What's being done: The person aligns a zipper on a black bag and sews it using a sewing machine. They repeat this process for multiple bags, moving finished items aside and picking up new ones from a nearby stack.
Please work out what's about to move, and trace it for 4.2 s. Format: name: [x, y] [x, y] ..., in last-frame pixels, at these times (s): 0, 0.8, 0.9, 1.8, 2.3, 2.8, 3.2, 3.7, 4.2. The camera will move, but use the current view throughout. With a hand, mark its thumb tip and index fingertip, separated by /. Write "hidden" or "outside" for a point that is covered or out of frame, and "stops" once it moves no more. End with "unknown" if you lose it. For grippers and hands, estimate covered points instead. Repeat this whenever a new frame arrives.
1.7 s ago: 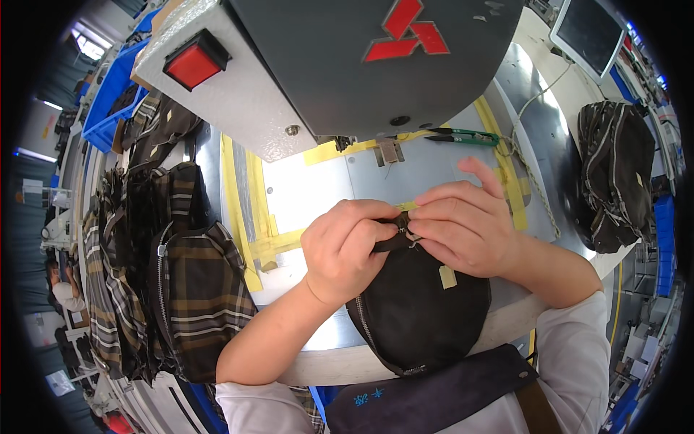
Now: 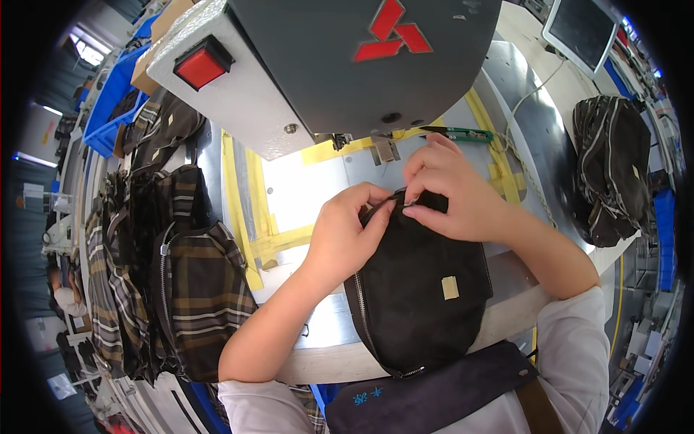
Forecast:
left hand: [388, 209]/[384, 202] [394, 217]/[390, 208] [391, 219]/[391, 210] [392, 224]/[394, 213] [400, 231]/[384, 228] [392, 227]/[378, 223] [387, 224]/[376, 220] [389, 226]/[378, 221] [386, 235]/[390, 221]
right hand: [413, 212]/[420, 200] [410, 216]/[415, 201] [415, 218]/[422, 214] [415, 224]/[418, 225] [409, 220]/[414, 213] [408, 217]/[408, 206] [404, 215]/[406, 205] [405, 212]/[414, 205] [425, 243]/[426, 237]

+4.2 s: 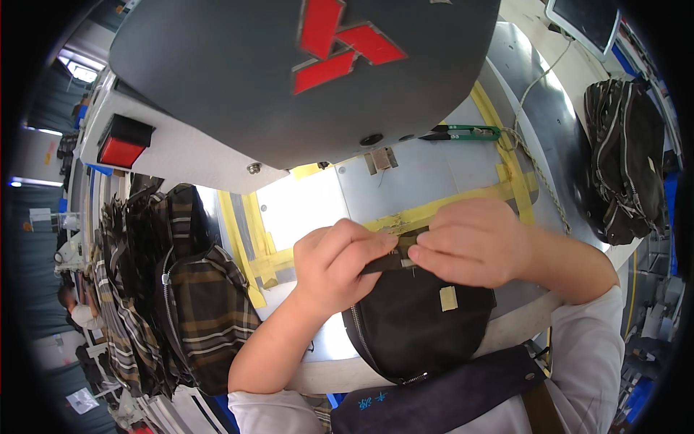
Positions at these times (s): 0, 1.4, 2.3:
left hand: [386, 250]/[387, 239] [394, 251]/[373, 247] [392, 243]/[373, 243]
right hand: [427, 260]/[427, 255] [404, 234]/[409, 224] [402, 228]/[409, 218]

